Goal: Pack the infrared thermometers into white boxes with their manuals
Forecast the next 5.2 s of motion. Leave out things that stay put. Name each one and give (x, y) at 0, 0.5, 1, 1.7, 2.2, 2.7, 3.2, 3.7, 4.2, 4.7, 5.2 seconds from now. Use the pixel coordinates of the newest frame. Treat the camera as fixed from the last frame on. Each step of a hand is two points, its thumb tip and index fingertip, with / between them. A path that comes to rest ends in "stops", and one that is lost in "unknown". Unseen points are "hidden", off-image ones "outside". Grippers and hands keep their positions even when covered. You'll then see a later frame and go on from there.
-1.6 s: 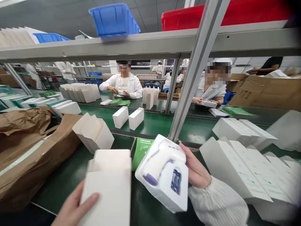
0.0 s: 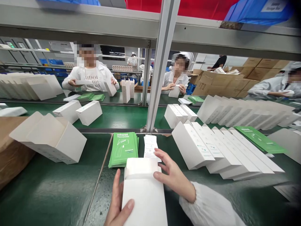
white cardboard box: (143, 198) (145, 205) (144, 214) (146, 214) (145, 215) (146, 217) (149, 217) (148, 220) (148, 218) (149, 216) (149, 219)
left hand: (130, 193)/(118, 172) (130, 199)/(132, 198) (132, 198)/(131, 202) (133, 196)/(141, 195) (132, 203)/(139, 193) (139, 207)/(143, 198) (146, 205)/(153, 198) (148, 209)/(155, 204) (141, 206)/(143, 197) (142, 194)/(143, 191) (141, 199)/(140, 187)
right hand: (153, 177)/(150, 157) (156, 192)/(153, 196) (155, 195)/(155, 192) (156, 190)/(152, 192) (156, 204)/(151, 191) (157, 204)/(152, 193) (152, 190)/(155, 190) (154, 190)/(158, 194) (159, 207)/(155, 194) (159, 184)/(154, 185) (162, 207)/(155, 195)

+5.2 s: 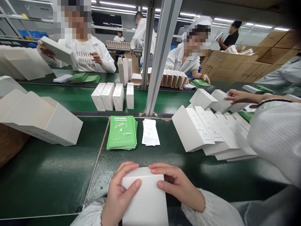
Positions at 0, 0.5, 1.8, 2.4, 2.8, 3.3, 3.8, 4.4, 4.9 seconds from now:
white cardboard box: (145, 198) (130, 156) (90, 67) stops
green thermometer manual: (122, 132) (122, 132) (122, 132) (121, 130) (117, 126) (115, 127) (131, 133) (149, 142) (152, 139)
white instruction leaflet: (150, 132) (150, 132) (150, 132) (151, 130) (149, 128) (151, 130) (157, 138) (155, 139) (157, 136)
left hand: (138, 178)/(137, 168) (109, 156)/(101, 140) (117, 124)/(108, 116) (117, 128)/(111, 117) (114, 127)/(111, 121) (111, 127)/(110, 123) (128, 131)/(126, 123) (145, 139)/(139, 132) (148, 139)/(142, 133)
right hand: (158, 185)/(151, 175) (169, 154)/(165, 139) (151, 127)/(151, 117) (150, 127)/(149, 116) (153, 120)/(150, 121) (153, 119)/(155, 123) (153, 122)/(160, 126) (152, 126)/(154, 126) (155, 126)/(155, 127)

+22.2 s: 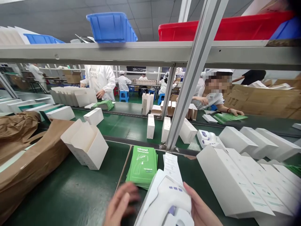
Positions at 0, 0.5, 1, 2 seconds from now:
white tray with infrared thermometer: (167, 206) (171, 202) (173, 179) (175, 176)
white cardboard box: (80, 148) (81, 145) (138, 209) (163, 225)
left hand: (125, 187)/(130, 181) (96, 159)/(82, 158) (130, 208)/(121, 179) (151, 212)/(146, 188)
right hand: (182, 183)/(169, 183) (189, 180)/(179, 179) (194, 153)/(181, 149) (188, 150)/(180, 150)

